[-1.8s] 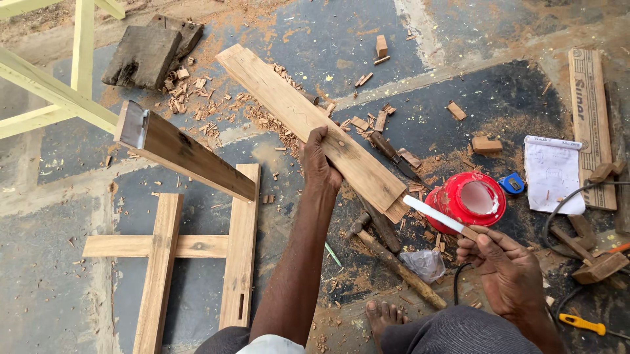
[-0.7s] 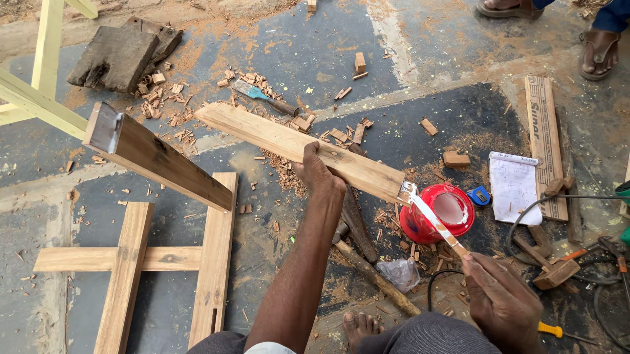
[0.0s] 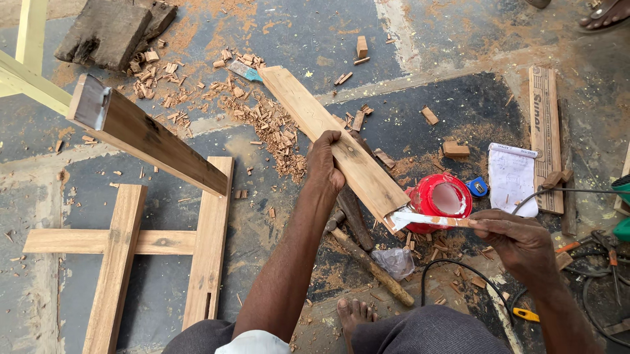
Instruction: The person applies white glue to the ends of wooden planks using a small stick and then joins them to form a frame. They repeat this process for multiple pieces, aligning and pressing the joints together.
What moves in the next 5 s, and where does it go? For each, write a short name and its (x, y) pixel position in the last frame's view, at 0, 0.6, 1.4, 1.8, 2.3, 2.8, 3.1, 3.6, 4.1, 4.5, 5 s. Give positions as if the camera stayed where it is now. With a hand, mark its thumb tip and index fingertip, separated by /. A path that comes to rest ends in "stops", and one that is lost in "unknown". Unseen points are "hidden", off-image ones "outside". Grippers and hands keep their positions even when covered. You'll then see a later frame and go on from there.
wooden plank with tenon ends: (333, 146) (336, 146) (339, 146) (329, 149) (322, 136) (321, 134) (318, 136) (316, 136) (311, 138) (310, 138) (303, 140)
thin glue stick: (441, 220) (438, 221) (422, 220) (406, 237) (418, 233) (385, 228) (381, 234) (389, 222) (391, 228) (413, 219) (396, 225)
left hand: (337, 133)/(330, 133) (337, 133)/(336, 133) (338, 133)/(333, 134) (327, 131)/(329, 133) (327, 128)/(298, 125) (347, 136)/(297, 132) (342, 132)/(289, 130) (338, 134)/(286, 128) (335, 132)/(280, 127) (329, 135)/(278, 128) (325, 143)/(274, 135)
right hand: (484, 232)/(479, 225) (483, 228)/(479, 221) (456, 229)/(450, 222) (456, 234)/(448, 225) (464, 238)/(457, 227) (435, 227)/(416, 218) (436, 232)/(412, 224) (422, 215)/(419, 211) (420, 221)/(415, 218) (444, 214)/(438, 213) (434, 223)/(428, 222)

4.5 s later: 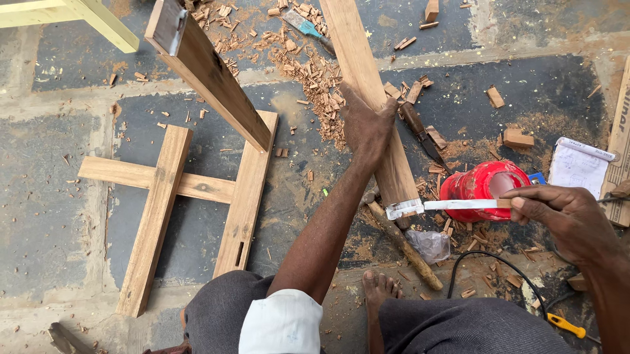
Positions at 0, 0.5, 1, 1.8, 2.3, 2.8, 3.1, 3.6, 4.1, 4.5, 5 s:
wooden plank with tenon ends: (372, 102) (365, 104) (362, 97) (376, 95) (364, 87) (352, 81) (355, 102) (350, 100) (347, 97) (369, 117) (388, 137)
thin glue stick: (469, 205) (448, 208) (446, 213) (446, 220) (437, 205) (428, 189) (397, 210) (414, 201) (479, 192) (507, 186) (505, 184)
left hand: (395, 102)/(339, 87) (389, 109)/(333, 95) (389, 100)/(332, 87) (388, 84)/(354, 80) unknown
right hand: (508, 205)/(498, 202) (494, 213)/(484, 210) (502, 217)/(495, 217) (486, 232)/(483, 224) unknown

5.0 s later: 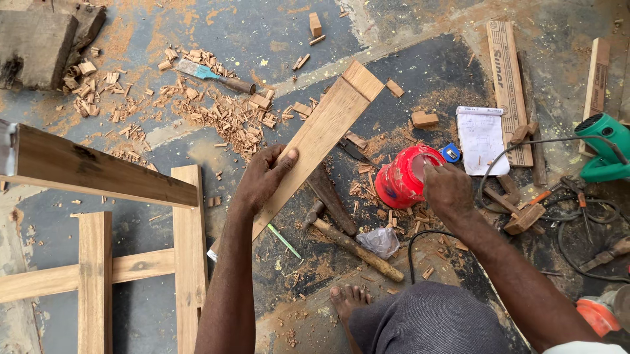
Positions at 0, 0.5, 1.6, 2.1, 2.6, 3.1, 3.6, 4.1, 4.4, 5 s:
wooden plank with tenon ends: (300, 157) (292, 167) (305, 187) (302, 186) (292, 192) (299, 192) (320, 171) (310, 193) stops
thin glue stick: (426, 160) (429, 165) (416, 134) (410, 124) (450, 168) (459, 183) (486, 141) (421, 149) (435, 143) (428, 136)
left hand: (295, 151)/(295, 165) (292, 149)/(280, 177) (325, 163)/(308, 180) (325, 161)/(311, 182) (316, 163)/(302, 188) (323, 186)/(304, 189) (316, 184)/(336, 150) (323, 185)/(349, 153) (330, 188)/(350, 152) (329, 182)/(354, 153)
right hand: (429, 174)/(433, 175) (432, 173)/(432, 170) (442, 164)/(446, 151) (430, 161)/(432, 150) (471, 171)/(471, 166) (492, 197)/(491, 197) (523, 176)/(513, 169) (444, 186)/(447, 172) (451, 180)/(455, 166) (446, 172)/(450, 159)

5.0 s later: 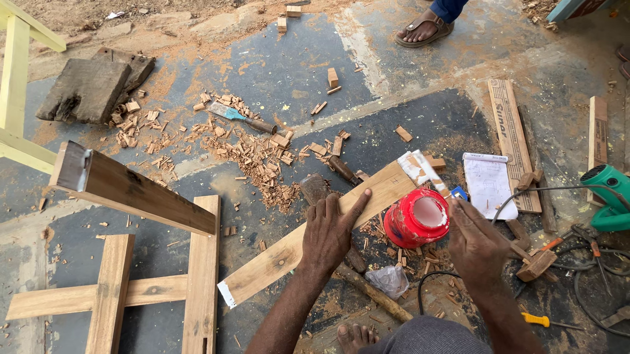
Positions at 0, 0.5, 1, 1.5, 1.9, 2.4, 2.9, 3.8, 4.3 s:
wooden plank with tenon ends: (323, 228) (320, 225) (317, 232) (318, 232) (319, 232) (317, 234) (317, 234) (327, 247) (341, 249)
thin glue stick: (435, 178) (438, 188) (424, 217) (475, 224) (421, 192) (421, 173) (419, 188) (430, 196) (428, 200)
left hand: (342, 218)/(367, 191) (335, 218)/(358, 188) (337, 229)/(351, 194) (334, 225)/(357, 197) (337, 225)/(360, 196) (337, 222)/(362, 194) (334, 226)/(359, 194) (349, 257)/(362, 202) (344, 261)/(363, 238)
right hand: (453, 212)/(457, 200) (460, 223)/(462, 212) (434, 216)/(436, 218) (502, 246)/(500, 240) (438, 222)/(439, 213) (429, 208)/(432, 195) (434, 217)/(436, 207) (443, 226)/(446, 218) (442, 231)/(445, 223)

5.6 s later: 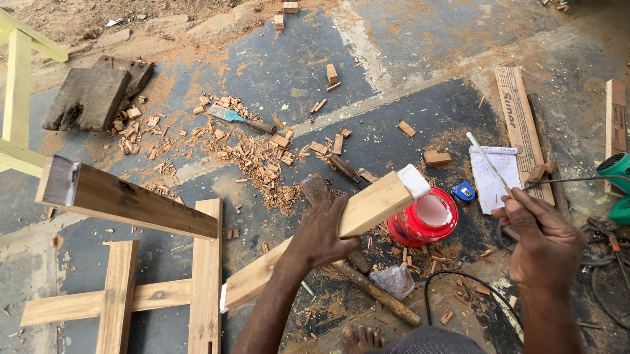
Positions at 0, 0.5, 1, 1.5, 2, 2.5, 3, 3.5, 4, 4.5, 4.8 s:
wooden plank with tenon ends: (325, 234) (321, 220) (308, 220) (312, 215) (319, 211) (300, 171) (308, 210) (305, 189) (313, 183) (322, 180) (321, 180)
thin glue stick: (491, 165) (441, 179) (429, 178) (463, 165) (420, 165) (456, 188) (428, 215) (467, 215) (426, 202) (439, 205) (439, 214)
left hand: (354, 245)/(347, 200) (340, 216)/(348, 186) (332, 211)/(349, 183) (329, 212)/(342, 184) (333, 212)/(331, 194) (325, 192)/(267, 165) (255, 175)/(264, 184) (245, 182)/(256, 179) (255, 178)/(266, 175) (262, 175)/(274, 171) (262, 174)/(273, 170)
right hand: (514, 203)/(517, 194) (460, 217)/(468, 202) (458, 223)/(459, 207) (482, 196)/(487, 185) (448, 193)/(446, 181) (482, 205)/(483, 198) (443, 215)/(448, 218) (499, 246)/(494, 241) (444, 247)/(448, 230) (438, 251)/(448, 236) (443, 257)/(451, 244)

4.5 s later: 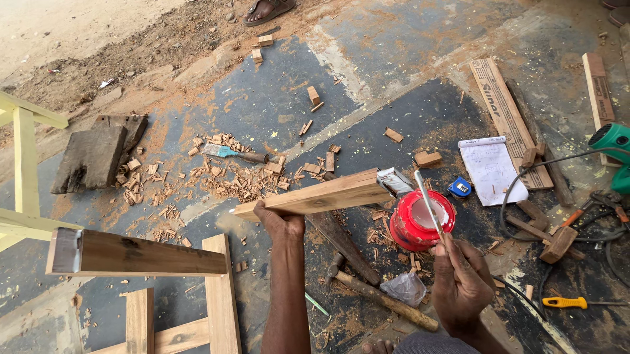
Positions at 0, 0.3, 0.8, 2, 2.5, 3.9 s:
wooden plank with tenon ends: (320, 197) (318, 197) (252, 177) (178, 323) (219, 334) outside
thin glue stick: (429, 206) (432, 215) (444, 216) hidden hidden hidden
left hand: (261, 203)/(272, 196) (260, 202)/(271, 195) (257, 171)/(212, 172) (199, 328)/(157, 339) outside/(186, 320) outside
right hand: (437, 252)/(443, 236) (444, 256)/(449, 242) (465, 228)/(465, 226) (256, 337)/(237, 330) (269, 347)/(253, 290) outside

